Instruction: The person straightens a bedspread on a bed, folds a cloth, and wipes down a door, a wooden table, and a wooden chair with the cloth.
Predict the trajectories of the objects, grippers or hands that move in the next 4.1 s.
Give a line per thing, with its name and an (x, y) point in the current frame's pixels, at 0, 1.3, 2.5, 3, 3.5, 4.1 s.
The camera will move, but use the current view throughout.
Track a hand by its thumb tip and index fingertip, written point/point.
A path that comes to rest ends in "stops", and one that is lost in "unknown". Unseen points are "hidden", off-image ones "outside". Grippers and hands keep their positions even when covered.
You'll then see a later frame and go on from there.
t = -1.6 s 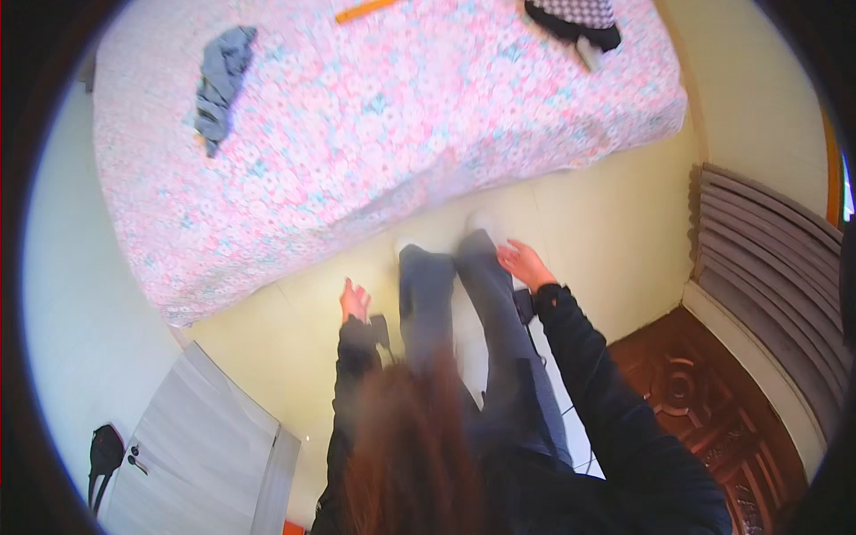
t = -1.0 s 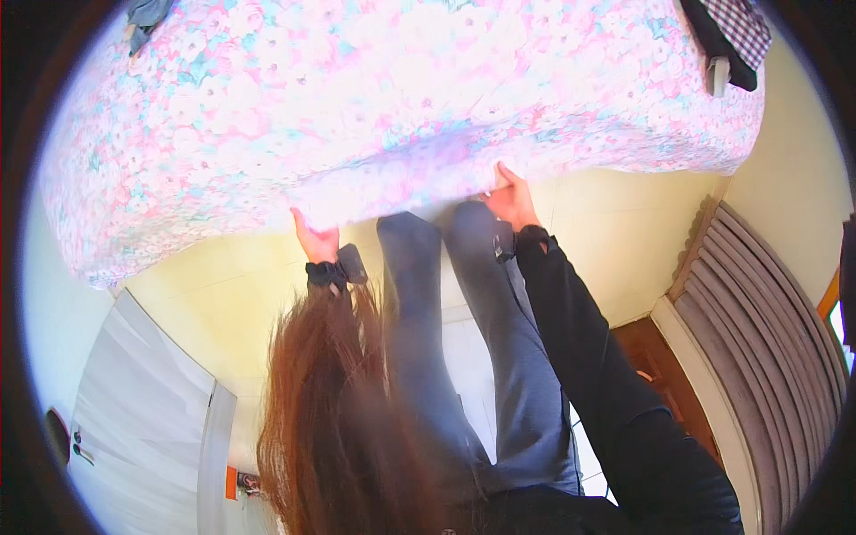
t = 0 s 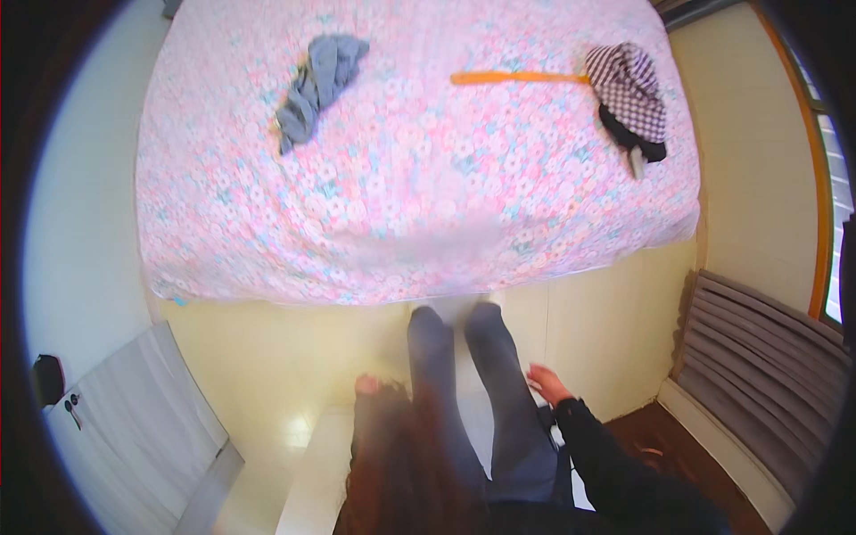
pink floral bedspread: (417, 114) (417, 114) (614, 174) (622, 175) (438, 8) (438, 8)
left hand: (373, 378)/(377, 375) (547, 313)/(549, 316) (647, 244)/(637, 254) (668, 275)/(657, 277) (642, 317)/(641, 319) (678, 303)/(673, 305)
right hand: (533, 370)/(528, 366) (709, 306)/(702, 305) (674, 182)/(667, 186) (698, 215)/(695, 217) (679, 230)/(679, 235) (745, 269)/(742, 268)

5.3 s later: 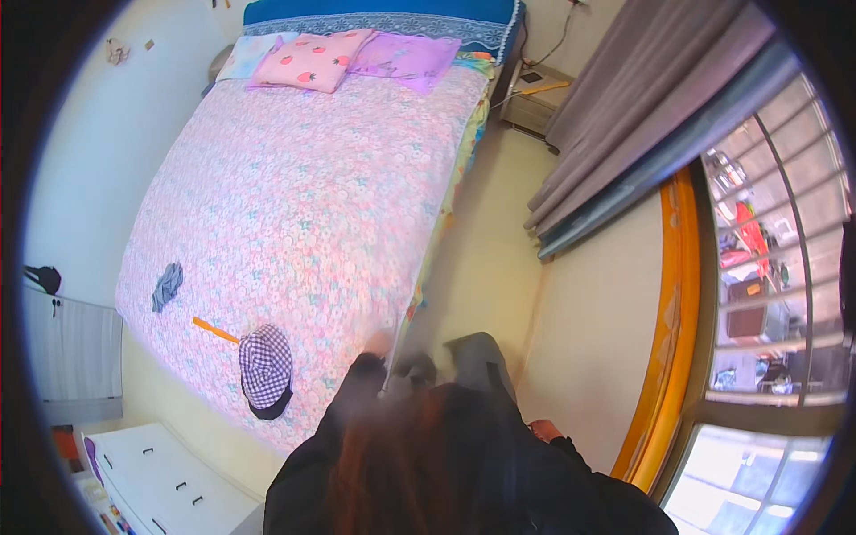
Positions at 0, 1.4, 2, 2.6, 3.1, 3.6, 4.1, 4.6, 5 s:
pink floral bedspread: (308, 207) (308, 207) (388, 172) (376, 182) (250, 242) stops
left hand: (392, 341)/(387, 337) (466, 209)/(469, 213) (465, 164)/(471, 177) (484, 165)/(487, 174) (520, 196)/(524, 200) (529, 213)/(532, 218) (514, 312)/(510, 312) (524, 408)/(523, 408) (507, 458)/(508, 461)
right hand: (530, 419)/(528, 424) (522, 106)/(524, 110) (501, 95)/(503, 91) (509, 90)/(514, 93) (472, 104)/(461, 96) (517, 172)/(519, 180) (459, 163)/(460, 163) (396, 332)/(395, 339) (362, 407)/(359, 401)

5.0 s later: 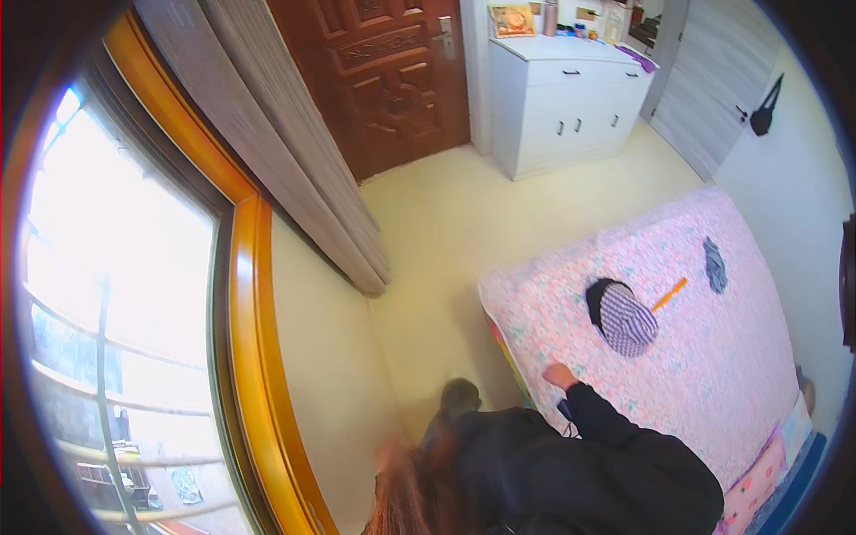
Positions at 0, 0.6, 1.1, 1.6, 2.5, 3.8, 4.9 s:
purple cloth with dark edging: (638, 58) (638, 58) (638, 58) (638, 58) (638, 58) (587, 47) (598, 42)
left hand: (398, 435)/(394, 431) (397, 244)/(399, 240) (377, 223)/(374, 227) (505, 106)/(503, 110) (593, 92)/(594, 95) (577, 82)/(575, 84) (584, 57)/(582, 58)
right hand: (540, 374)/(544, 373) (528, 324)/(531, 326) (499, 206)/(501, 208) (490, 265)/(486, 270) (614, 111)/(614, 112) (587, 61)/(586, 59) (601, 55)/(598, 57)

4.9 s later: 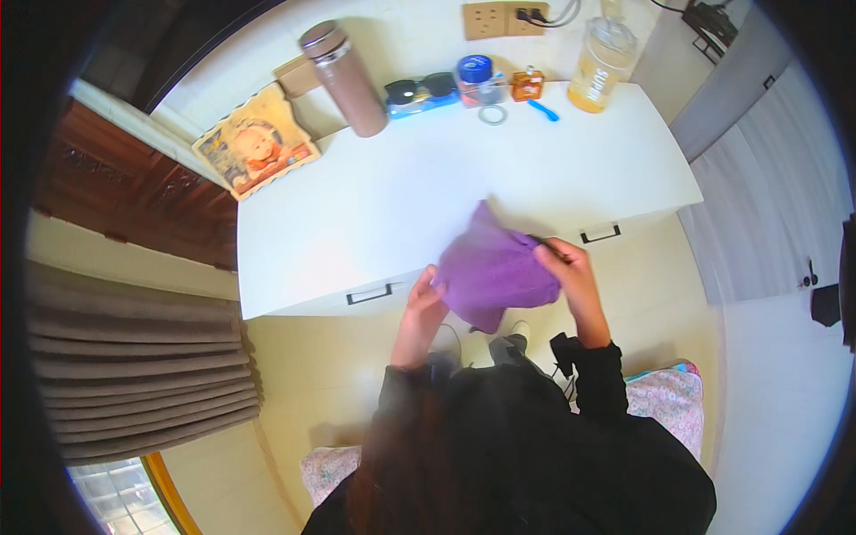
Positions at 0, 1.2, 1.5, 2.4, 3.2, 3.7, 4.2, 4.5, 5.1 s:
purple cloth with dark edging: (492, 272) (380, 159) (412, 255) (386, 183) (406, 212) (470, 206) (614, 170) (615, 170) (358, 267)
left hand: (441, 283)/(449, 261) (261, 203)/(268, 184) (351, 291)/(362, 286) (280, 229)/(288, 229) (377, 202)/(355, 178) (468, 215)/(450, 187) (618, 182)/(606, 154) (619, 185)/(610, 158) (376, 286)/(358, 256)
right hand: (535, 249)/(528, 245) (515, 114)/(512, 124) (490, 235)/(495, 239) (505, 156)/(502, 151) (427, 185)/(432, 154) (485, 205)/(487, 178) (625, 175)/(632, 158) (627, 174)/(635, 159) (387, 264)/(388, 234)

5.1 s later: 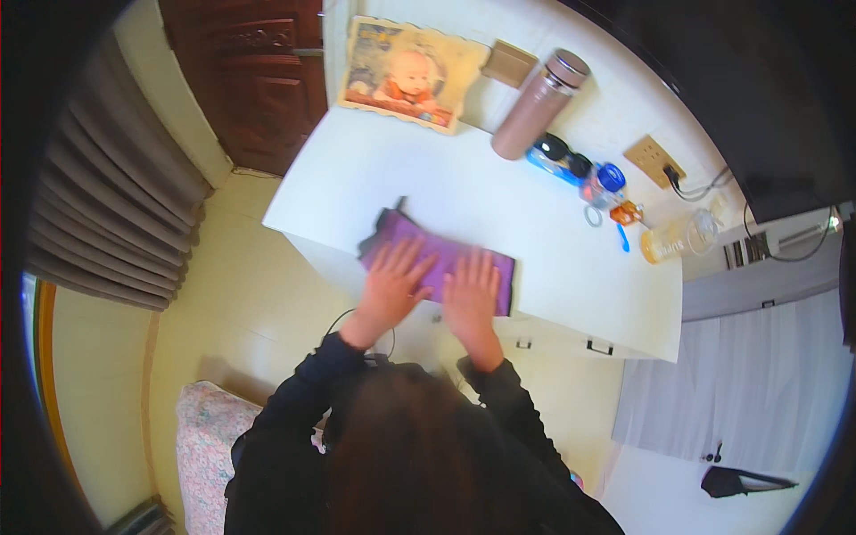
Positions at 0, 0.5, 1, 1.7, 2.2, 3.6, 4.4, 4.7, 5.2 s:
purple cloth with dark edging: (440, 263) (336, 184) (339, 188) (528, 288) (598, 316) (687, 435) (714, 457) (737, 467) (757, 433)
left hand: (430, 287)/(436, 251) (335, 199)/(329, 171) (329, 201)/(322, 172) (515, 312)/(523, 268) (583, 341)/(604, 307) (694, 439)/(693, 431) (718, 438)/(719, 440) (732, 449)/(737, 451) (744, 419)/(748, 417)
right hand: (448, 274)/(465, 250) (338, 185)/(350, 159) (340, 192)/(356, 168) (537, 313)/(559, 293) (599, 351)/(622, 335) (682, 438)/(683, 437) (710, 467)/(703, 464) (735, 474)/(733, 475) (762, 434)/(766, 443)

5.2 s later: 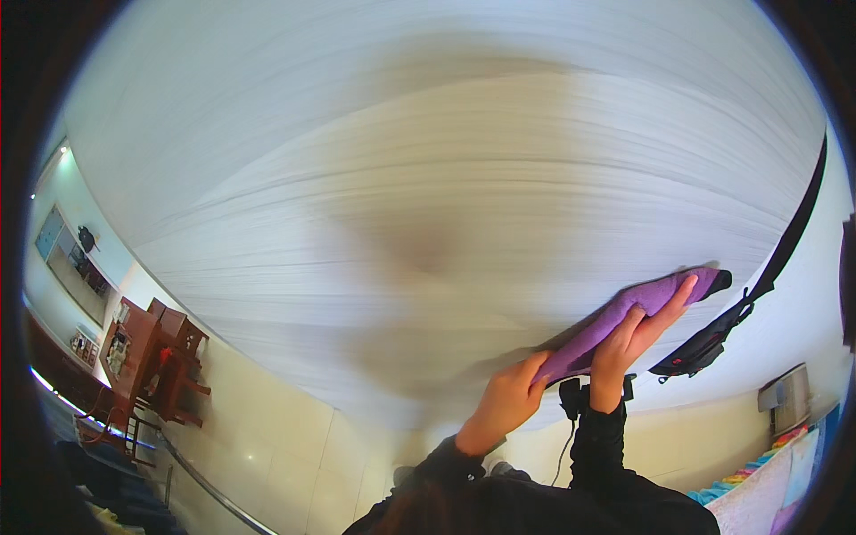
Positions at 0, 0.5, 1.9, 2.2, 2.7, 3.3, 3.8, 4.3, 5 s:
purple cloth with dark edging: (622, 314) (319, 294) (635, 328) (597, 356) (374, 337) (257, 344) (482, 336) (623, 363) (436, 345)
left hand: (546, 375)/(544, 351) (329, 368)/(319, 353) (590, 367)/(609, 343) (540, 375)/(571, 358) (366, 365)/(357, 356) (308, 373)/(295, 360) (452, 367)/(427, 324) (595, 390)/(613, 363) (401, 372)/(405, 353)
right hand: (638, 303)/(687, 275) (290, 294)/(262, 261) (672, 322)/(709, 289) (631, 353)/(671, 328) (365, 344)/(324, 314) (259, 367)/(248, 352) (530, 350)/(539, 299) (639, 366)/(673, 350) (446, 351)/(460, 305)

